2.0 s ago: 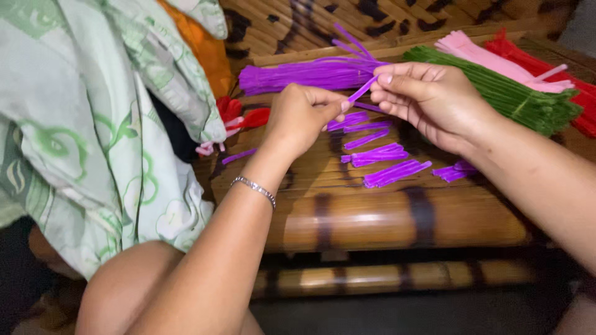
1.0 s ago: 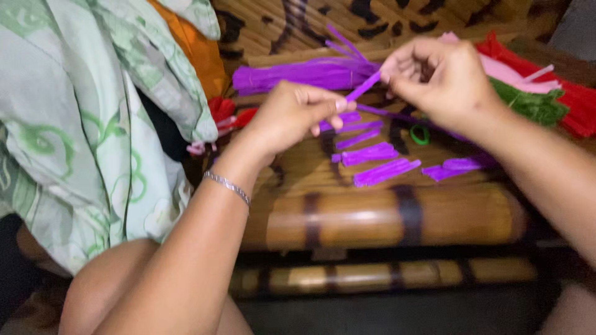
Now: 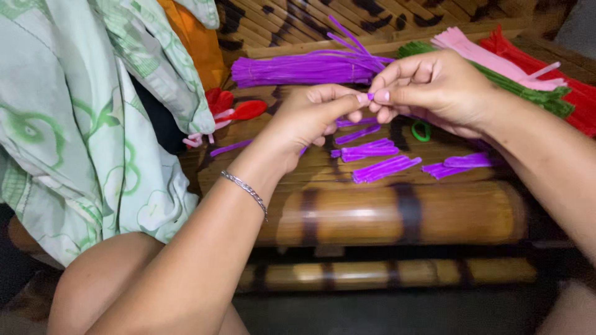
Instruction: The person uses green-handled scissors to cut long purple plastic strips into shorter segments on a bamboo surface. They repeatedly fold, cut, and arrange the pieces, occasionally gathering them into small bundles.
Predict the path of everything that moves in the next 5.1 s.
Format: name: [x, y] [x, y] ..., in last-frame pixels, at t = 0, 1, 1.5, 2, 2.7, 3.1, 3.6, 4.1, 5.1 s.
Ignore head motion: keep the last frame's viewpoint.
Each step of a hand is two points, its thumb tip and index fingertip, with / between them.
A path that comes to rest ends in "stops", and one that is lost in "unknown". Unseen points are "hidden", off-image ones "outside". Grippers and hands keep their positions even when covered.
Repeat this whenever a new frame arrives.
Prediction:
short purple pipe cleaner: [371, 96] [372, 89] [374, 35] [350, 29] [364, 52] [367, 104] [371, 100] [370, 98] [353, 75]
left hand: [362, 100]/[361, 108] [366, 91]/[358, 97] [323, 64]/[330, 53] [285, 37]/[302, 25] [290, 53]/[299, 45] [340, 55]/[343, 45] [353, 64]/[358, 58] [352, 63]/[358, 57] [315, 76]/[335, 69]
right hand: [386, 93]/[375, 93] [377, 92]/[378, 87] [426, 19]/[424, 20] [429, 24]/[430, 32] [427, 15]/[419, 24] [388, 39]/[384, 35] [376, 59]/[371, 51] [372, 62]/[365, 52] [370, 76]/[367, 62]

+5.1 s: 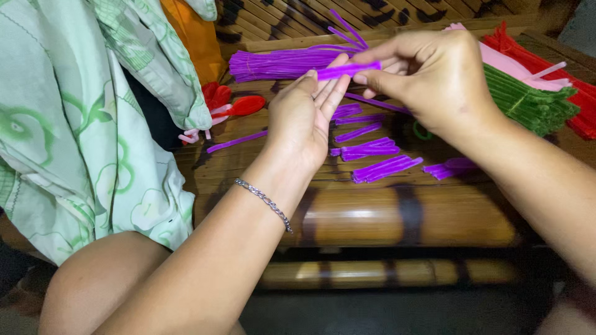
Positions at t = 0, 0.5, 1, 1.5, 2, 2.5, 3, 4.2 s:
short purple pipe cleaner: [348, 70] [352, 63] [351, 56] [358, 123] [362, 126] [368, 129] stops
long purple pipe cleaner: [391, 107] [391, 107] [391, 107] [391, 107] [428, 113] [462, 113] [340, 85] [404, 185]
left hand: [309, 70]/[329, 63] [313, 65]/[334, 60] [313, 57]/[322, 58] [325, 97]/[327, 97] [344, 132]/[350, 116] [308, 36]/[324, 39] [212, 32]/[238, 19] [364, 24]/[366, 18]
right hand: [367, 71]/[363, 57] [377, 61]/[375, 51] [397, 54]/[394, 53] [380, 117]/[375, 108] [406, 114]/[404, 106] [403, 92]/[394, 93] [419, 62]/[412, 61] [397, 18]/[400, 25]

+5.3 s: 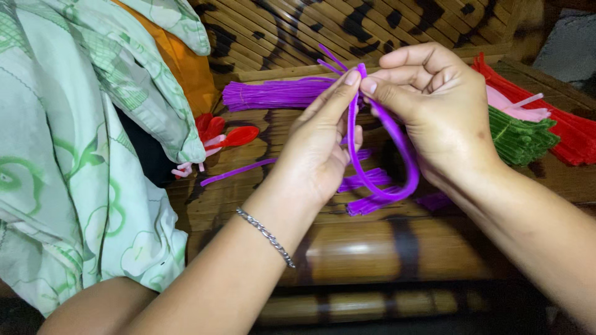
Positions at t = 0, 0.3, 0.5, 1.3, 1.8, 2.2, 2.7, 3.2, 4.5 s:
long purple pipe cleaner: [382, 144] [375, 147] [361, 150] [372, 165] [307, 122] [300, 124] [276, 127] [295, 171] [289, 178]
long purple pipe cleaner: hidden hidden hidden hidden hidden hidden hidden [384, 89] [292, 75]
left hand: [350, 79]/[357, 73] [340, 81]/[349, 75] [341, 86]/[351, 81] [327, 104]/[348, 103] [252, 83]/[250, 86] [244, 81]/[239, 84] [234, 87]/[244, 86] [289, 119]/[292, 116] [277, 64]/[292, 61]
right hand: [371, 81]/[383, 59] [364, 87]/[375, 64] [363, 93]/[372, 73] [353, 126]/[348, 143] [337, 136]/[347, 150] [335, 139]/[335, 155] [372, 122]/[371, 139] [388, 91]/[390, 85] [378, 123]/[364, 124]

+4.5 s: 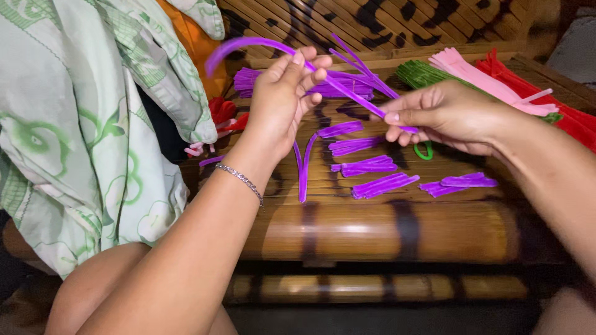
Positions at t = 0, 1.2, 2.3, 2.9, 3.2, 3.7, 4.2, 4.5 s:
long purple pipe cleaner: [312, 68] [284, 56] [362, 121] [394, 115] [394, 118] [391, 115] [380, 126] [390, 123]
left hand: [299, 56]/[313, 54] [250, 37]/[263, 29] [312, 73]/[309, 67] [363, 60]/[369, 50] [363, 64]/[368, 50] [365, 66]/[371, 55] [362, 73]/[364, 67] [368, 76]/[372, 70]
right hand: [396, 117]/[380, 119] [402, 102]/[391, 110] [448, 50]/[443, 53] [386, 58]/[385, 50] [381, 62]/[378, 52] [382, 66]/[377, 56] [380, 76]/[371, 77] [387, 75]/[385, 69]

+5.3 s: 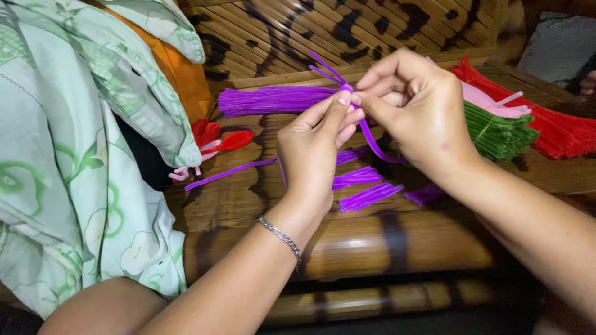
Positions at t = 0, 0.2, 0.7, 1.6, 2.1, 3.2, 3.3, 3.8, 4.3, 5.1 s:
long purple pipe cleaner: [370, 138] [366, 146] [366, 151] [270, 127] [259, 130] [293, 191] stops
long purple pipe cleaner: hidden hidden hidden [363, 110] [363, 110] [363, 110] [363, 110] [379, 110] [403, 104] [333, 80]
purple pipe cleaner piece: [231, 171] [231, 171] [231, 171] [231, 171] [231, 171] [231, 171] [231, 171] [241, 152] [248, 143] hidden
green-handled scissors: [403, 157] [403, 157] [403, 157] [403, 157] [403, 157] [410, 146] [416, 150] [441, 143] [471, 109] [490, 108]
left hand: [343, 97]/[348, 93] [338, 96]/[346, 94] [326, 83]/[335, 83] [219, 68]/[213, 67] [201, 64]/[197, 61] [276, 118]/[268, 118] [267, 123]/[259, 119] [233, 152]/[229, 149] [253, 121]/[250, 116] [330, 74]/[342, 72]
right hand: [360, 93]/[362, 85] [354, 93]/[362, 78] [342, 94]/[333, 130] [289, 152]/[294, 170] [284, 151]/[290, 183] [390, 146]/[411, 117] [394, 146]/[410, 119] [409, 132]/[416, 123] [443, 99]/[429, 98] [457, 95]/[445, 80]

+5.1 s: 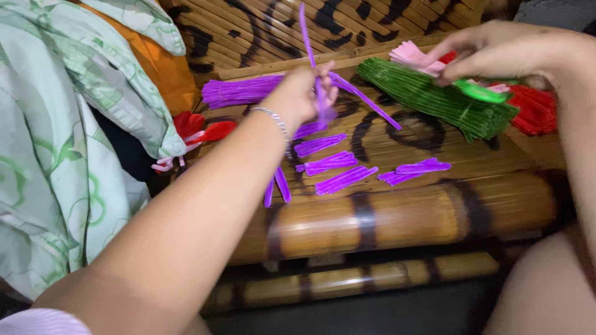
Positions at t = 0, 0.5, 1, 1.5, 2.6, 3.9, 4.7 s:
long purple pipe cleaner: [315, 70] [329, 71] [376, 62] [324, 61] [325, 118] [309, 83] [295, 83]
green-handled scissors: [477, 90] hidden hidden hidden [484, 104] stops
left hand: [319, 66]/[331, 63] [335, 88]/[339, 95] [317, 102]/[326, 102] [220, 51]/[227, 38] [306, 57]/[315, 50] [281, 71]/[288, 66] [251, 82]/[265, 75]
right hand: [443, 79]/[432, 65] [410, 51]/[402, 60] [453, 21]/[440, 22] [419, 41]/[406, 41] [338, 78]/[320, 52] [341, 95]/[341, 70] [334, 86]/[333, 74]

